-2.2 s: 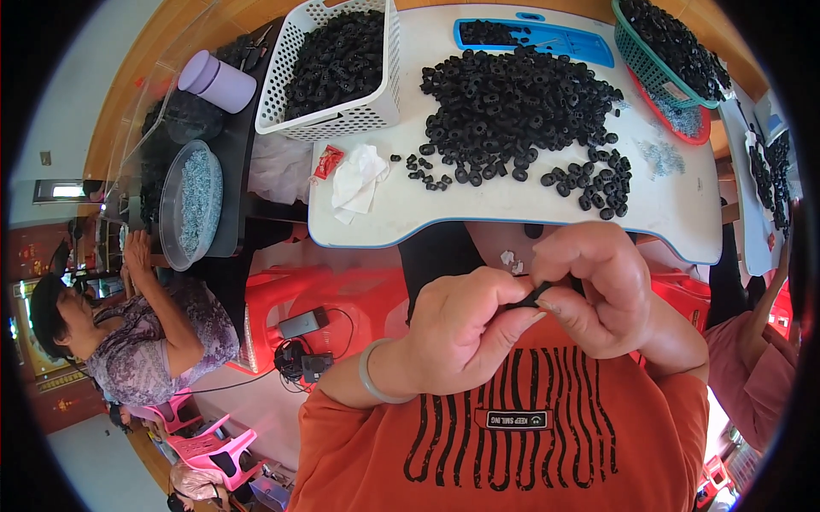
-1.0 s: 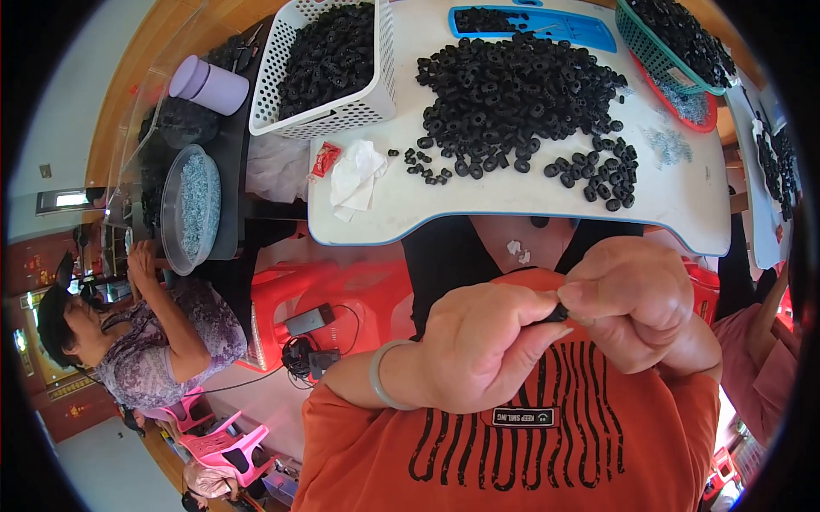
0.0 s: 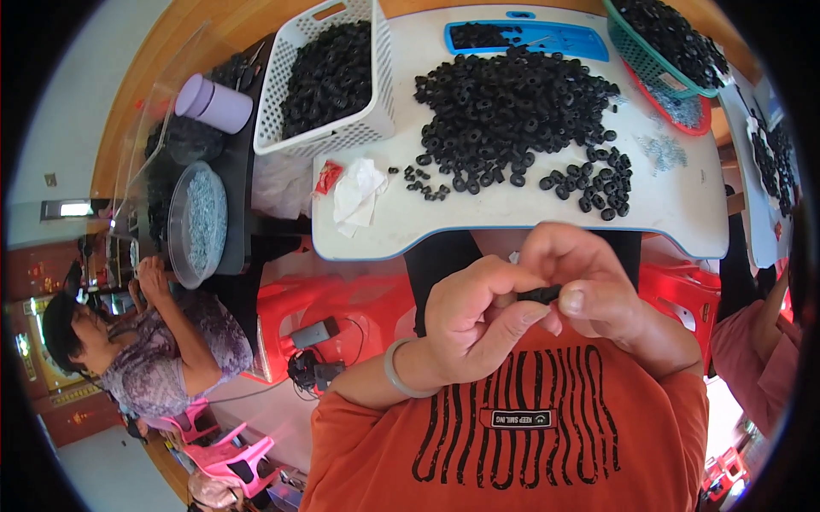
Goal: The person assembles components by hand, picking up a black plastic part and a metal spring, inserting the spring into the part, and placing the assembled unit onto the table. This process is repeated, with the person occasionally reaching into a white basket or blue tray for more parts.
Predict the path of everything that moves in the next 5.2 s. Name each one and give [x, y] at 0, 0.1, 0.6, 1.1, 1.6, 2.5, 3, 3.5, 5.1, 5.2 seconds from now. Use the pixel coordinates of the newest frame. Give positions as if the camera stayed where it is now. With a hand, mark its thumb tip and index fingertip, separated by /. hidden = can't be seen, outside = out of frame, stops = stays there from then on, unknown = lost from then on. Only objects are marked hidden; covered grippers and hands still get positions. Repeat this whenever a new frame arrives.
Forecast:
black oval plastic part: [538, 296] [532, 295] [521, 294] [389, 184] hidden hidden hidden hidden hidden hidden
left hand: [539, 312]/[536, 292] [534, 308]/[531, 285] [532, 301]/[523, 281] [390, 192]/[383, 187] [319, 146]/[315, 139] [387, 179]/[386, 173] [469, 220]/[468, 214] [496, 240]/[497, 233] [561, 232]/[577, 220] [565, 236]/[579, 221]
right hand: [565, 293]/[529, 278] [553, 293]/[525, 290] [528, 294]/[520, 299] [522, 288]/[504, 295] [524, 265]/[522, 270] [556, 254]/[560, 258] [639, 148]/[639, 145] [604, 141]/[607, 136] [620, 245]/[625, 217] [619, 247]/[625, 218]

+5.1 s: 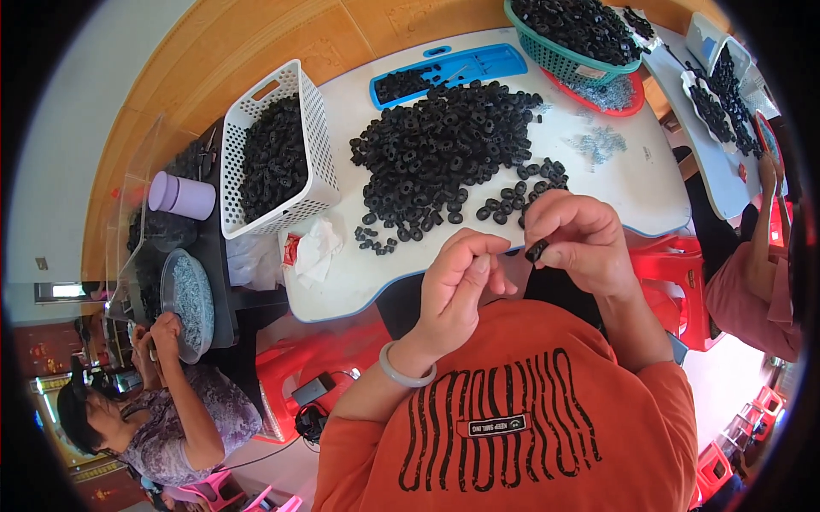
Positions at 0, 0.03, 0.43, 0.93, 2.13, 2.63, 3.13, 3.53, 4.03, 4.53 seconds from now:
black oval plastic part: [537, 251] [534, 252] [487, 248] [461, 255] [480, 262] [513, 277] [524, 304] [505, 305] [493, 292] [481, 288]
left hand: [488, 262]/[504, 246] [492, 265]/[506, 247] [490, 256]/[483, 236] [472, 254]/[476, 259] [487, 267]/[491, 262] [522, 288]/[527, 273] [534, 321]/[529, 300] [522, 315]/[520, 300] [503, 303]/[506, 279] [491, 299]/[500, 278]
right hand: [547, 259]/[542, 233] [546, 261]/[542, 234] [505, 253]/[503, 240] [641, 163]/[642, 157] [600, 169]/[598, 162] [573, 240]/[568, 230] [537, 301]/[529, 289] [532, 320]/[510, 297] [484, 289]/[481, 272] [479, 272]/[472, 263]

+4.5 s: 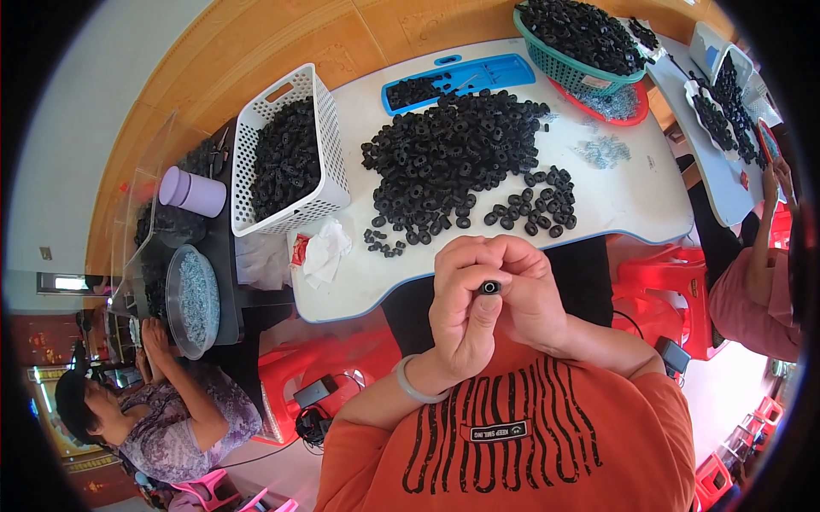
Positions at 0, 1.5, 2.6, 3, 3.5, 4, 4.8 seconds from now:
black oval plastic part: [489, 287] [494, 316] [504, 340] [505, 347] [517, 345] [509, 340] [259, 186]
left hand: [499, 297]/[508, 278] [506, 328]/[492, 314] [516, 359]/[501, 343] [519, 360]/[498, 345] [525, 356]/[515, 339] [514, 349]/[513, 327] [264, 191]/[258, 186]
right hand: [487, 273]/[480, 263] [512, 312]/[509, 309] [516, 337]/[520, 331] [516, 344]/[516, 338] [528, 346]/[525, 331] [512, 339]/[500, 339] [489, 309]/[482, 311]

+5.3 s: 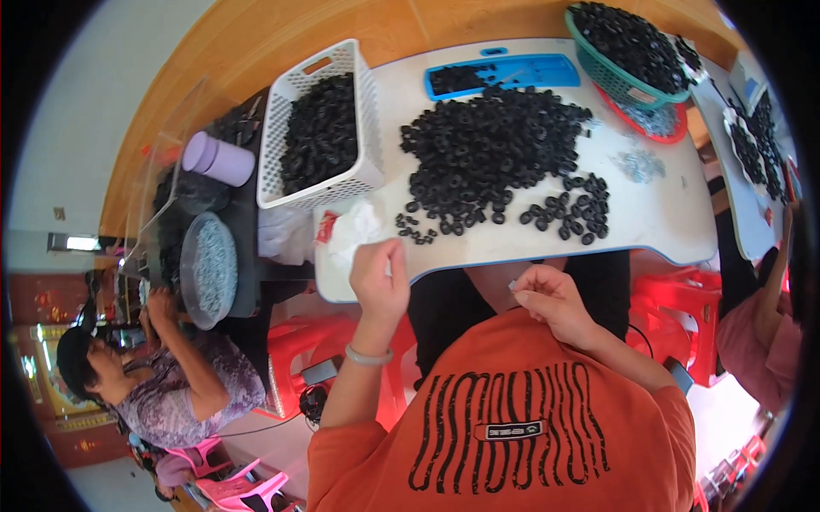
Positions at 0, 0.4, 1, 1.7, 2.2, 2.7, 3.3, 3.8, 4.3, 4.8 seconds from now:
black oval plastic part: hidden hidden [525, 235] [509, 278] [494, 273] [491, 274] [490, 276] [486, 276] [525, 277] [536, 309]
small metal spring: hidden hidden hidden hidden hidden hidden hidden hidden [572, 252] [548, 303]
left hand: [398, 249]/[397, 244] [522, 248]/[524, 231] [523, 242]/[529, 224] [517, 282]/[515, 265] [500, 278]/[493, 270] [499, 275]/[492, 273] [497, 280]/[490, 274] [494, 280]/[488, 274] [530, 289]/[527, 271] [541, 328]/[538, 299]
right hand: [519, 297]/[518, 294] [540, 287]/[543, 284] [560, 274]/[563, 273] [521, 275]/[517, 273] [502, 275]/[507, 275] [632, 174]/[633, 165] [628, 182]/[630, 175] [609, 163]/[607, 158] [584, 247]/[577, 244] [560, 305]/[557, 297]

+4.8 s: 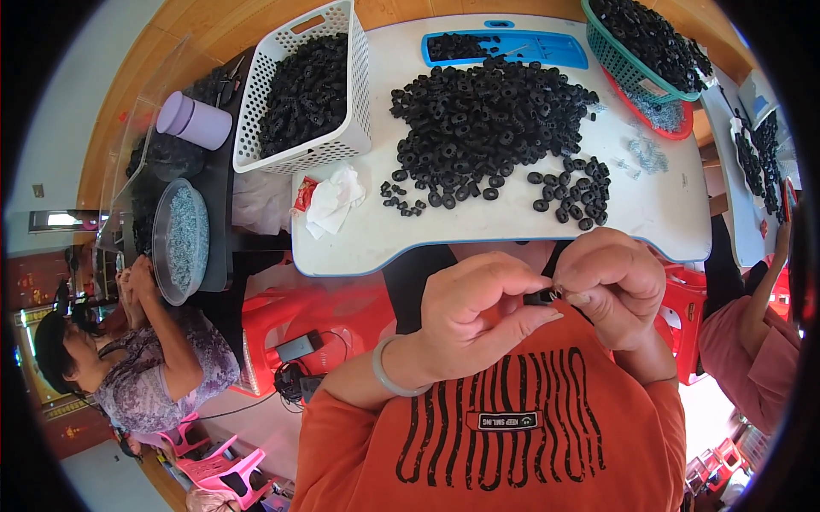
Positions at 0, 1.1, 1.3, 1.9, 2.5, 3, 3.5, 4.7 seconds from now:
black oval plastic part: [539, 297] [496, 306] [486, 299] [455, 274] [489, 299] [500, 302] [507, 312] [502, 312]
small black plastic plunger: hidden hidden hidden [441, 208] [499, 296] [508, 300] [517, 307] hidden
left hand: [542, 318]/[543, 286] [499, 323]/[500, 304] [489, 315]/[489, 300] [464, 290]/[459, 271] [494, 315]/[486, 298] [506, 314]/[498, 304] [512, 332]/[504, 315] [515, 325]/[495, 315]
right hand: [568, 295]/[566, 286] [448, 230]/[439, 218] [430, 214]/[424, 204] [460, 218]/[450, 209] [509, 298]/[500, 295] [517, 300]/[514, 299] [522, 311]/[522, 302] [521, 306]/[518, 310]

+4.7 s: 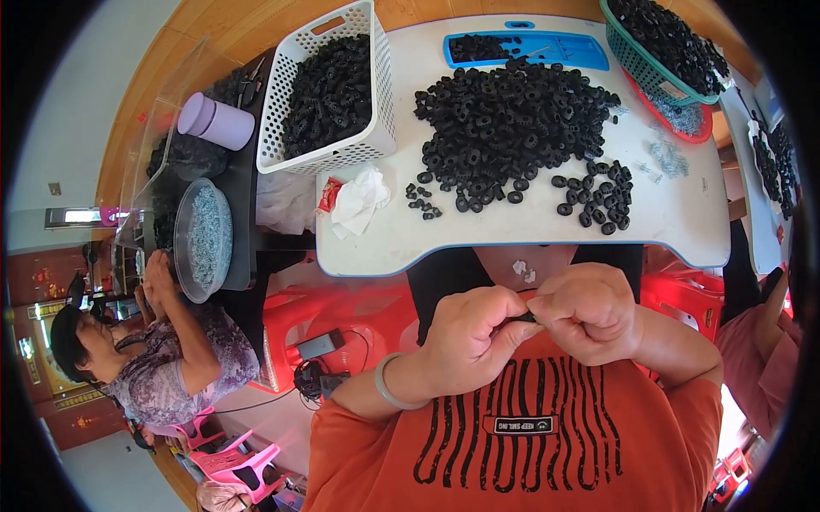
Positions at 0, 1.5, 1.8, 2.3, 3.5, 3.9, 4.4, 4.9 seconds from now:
black oval plastic part: [525, 316] [523, 334] [510, 329] [342, 144] hidden hidden hidden hidden
left hand: [538, 329]/[519, 319] [537, 342]/[533, 328] [530, 332]/[526, 319] [351, 152]/[343, 152] [335, 93]/[329, 88] [325, 84]/[324, 76] [335, 91]/[334, 86] [556, 219]/[559, 209]
right hand: [544, 310]/[541, 315] [530, 338]/[519, 339] [525, 330]/[515, 336] [570, 251]/[567, 251] [602, 240]/[600, 241] [623, 228]/[621, 231] [615, 132]/[615, 123] [625, 138]/[625, 131]

